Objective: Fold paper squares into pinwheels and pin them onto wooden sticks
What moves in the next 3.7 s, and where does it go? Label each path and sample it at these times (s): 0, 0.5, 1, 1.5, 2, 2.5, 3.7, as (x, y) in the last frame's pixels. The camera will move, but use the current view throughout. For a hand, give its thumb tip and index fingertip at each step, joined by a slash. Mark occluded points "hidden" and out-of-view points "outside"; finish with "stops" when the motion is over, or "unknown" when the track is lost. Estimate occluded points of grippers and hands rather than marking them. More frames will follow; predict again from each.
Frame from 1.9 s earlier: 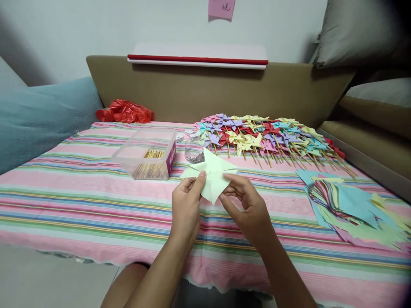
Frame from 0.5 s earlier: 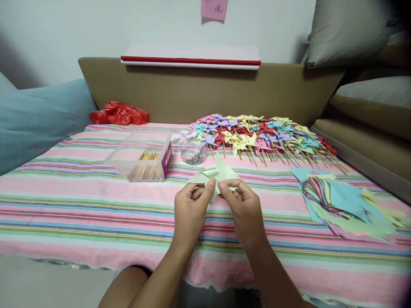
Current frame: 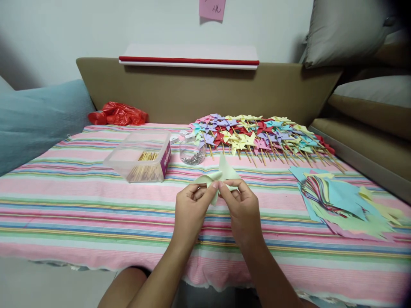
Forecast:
light green paper pinwheel: (218, 178) (220, 179) (220, 189) (231, 176) (220, 181) (205, 176) (217, 179)
left hand: (219, 183)/(217, 186) (219, 184)/(213, 193) (218, 191)/(213, 199) (225, 184)/(221, 181) (220, 180)/(218, 187) (205, 172)/(204, 180) (218, 181)/(213, 190)
right hand: (218, 183)/(224, 186) (220, 186)/(230, 172) (217, 193)/(215, 185) (230, 177)/(225, 176) (219, 182)/(218, 181) (223, 192)/(221, 181) (222, 186)/(223, 187)

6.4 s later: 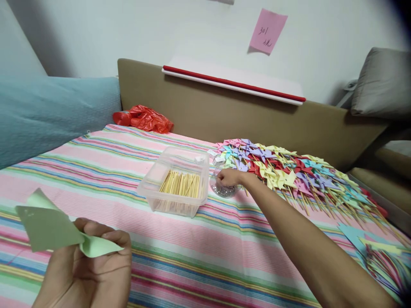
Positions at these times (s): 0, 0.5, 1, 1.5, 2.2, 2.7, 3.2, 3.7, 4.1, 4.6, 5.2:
light green paper pinwheel: hidden (123, 210) (261, 221) (281, 227) (324, 259) (330, 264) (333, 265) (333, 264) (338, 267) (338, 274) (351, 307)
right hand: (216, 185)/(218, 183) (288, 236)/(299, 250) (290, 267)/(282, 242) (307, 261)/(295, 257) (332, 277)/(334, 280) (335, 283)/(336, 286) (335, 284)/(336, 283) (344, 284)/(336, 279) (355, 292)/(336, 255) (349, 291)/(334, 274) (348, 295)/(355, 292)

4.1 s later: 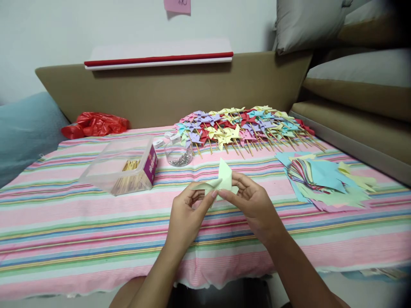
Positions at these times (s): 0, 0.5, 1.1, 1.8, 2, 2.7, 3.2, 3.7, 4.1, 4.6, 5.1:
light green paper pinwheel: (218, 182) (219, 186) (216, 200) (227, 181) (233, 171) (234, 165) (232, 166) (228, 191) (225, 194) (225, 198) (223, 203)
wooden stick: hidden hidden hidden hidden hidden hidden (150, 140) (209, 183) (210, 187) (208, 190) (205, 193)
left hand: (216, 192)/(215, 189) (215, 193)/(216, 190) (205, 202)/(219, 196) (196, 189)/(193, 174) (136, 159)/(135, 154) unknown
right hand: (220, 191)/(223, 176) (220, 192)/(220, 188) (220, 195)/(220, 191) (229, 182)/(229, 181) (232, 175)/(234, 172) (233, 166)/(231, 166) (232, 169)/(226, 164) (230, 189)/(231, 185) (234, 188)/(233, 186) (233, 191)/(234, 190) (231, 197)/(229, 193)

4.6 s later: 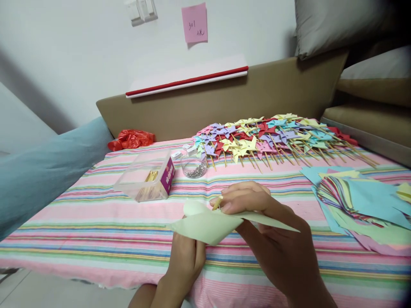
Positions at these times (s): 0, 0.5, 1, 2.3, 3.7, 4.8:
light green paper pinwheel: (217, 222) (214, 228) (216, 227) (215, 178) (313, 131) hidden
small metal pin: (216, 211) (216, 213) (219, 214) (215, 178) hidden hidden
wooden stick: (216, 205) (213, 208) (214, 209) (208, 204) (332, 146) hidden
light blue paper square: (374, 199) (374, 199) (374, 199) (374, 199) (374, 199) outside
left hand: (200, 229)/(208, 229) (197, 231)/(205, 221) (195, 225)/(201, 230) (206, 215)/(208, 222) (232, 217)/(229, 213) (230, 216)/(228, 215)
right hand: (227, 216)/(225, 217) (224, 222)/(219, 219) (227, 220)/(224, 220) (231, 191)/(239, 176) (319, 126)/(325, 125) outside

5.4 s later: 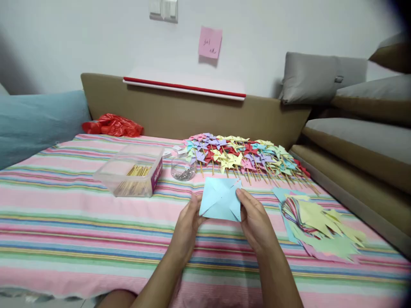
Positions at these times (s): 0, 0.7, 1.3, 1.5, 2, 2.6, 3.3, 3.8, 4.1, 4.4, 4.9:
light blue paper square: (221, 199) (195, 204) (206, 201) (207, 202) (207, 204) (218, 220) (217, 208) (203, 205) (203, 206) (207, 204) (210, 204)
left hand: (196, 193)/(212, 194) (195, 206)/(193, 198) (208, 213)/(204, 206) (210, 215)/(205, 210) (210, 215)/(206, 214) (219, 225)/(214, 219) (213, 216)/(210, 217) (200, 208)/(201, 217) (200, 209)/(198, 218) (206, 213)/(204, 221) (210, 216)/(209, 221)
right hand: (236, 189)/(230, 188) (210, 226)/(204, 215) (214, 214)/(213, 217) (214, 214)/(215, 216) (213, 218)/(215, 220) (216, 222)/(214, 222) (217, 209)/(211, 204) (222, 214)/(232, 196) (209, 226)/(206, 226) (213, 217)/(212, 220) (213, 215)/(216, 220)

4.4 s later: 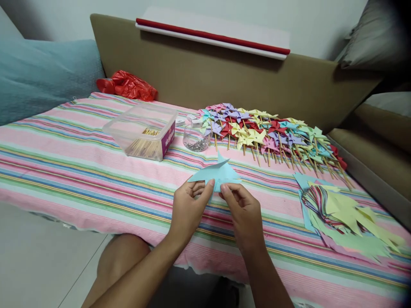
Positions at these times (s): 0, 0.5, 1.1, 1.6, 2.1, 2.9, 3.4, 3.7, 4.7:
light blue paper square: (216, 175) (219, 176) (219, 176) (227, 183) (233, 194) (231, 181) (213, 177) (208, 176) (223, 179)
left hand: (217, 181)/(212, 189) (220, 185)/(217, 190) (220, 185)/(215, 188) (222, 187)/(216, 188) (229, 195)/(221, 175) (226, 186)/(223, 191) (211, 175)/(210, 182) (205, 173)/(203, 182) (224, 184)/(210, 196)
right hand: (223, 186)/(221, 190) (223, 185)/(225, 190) (222, 185)/(224, 191) (228, 186)/(234, 173) (230, 194)/(225, 192) (230, 183)/(227, 181) (235, 184)/(244, 174) (213, 196)/(211, 191) (222, 186)/(226, 194)

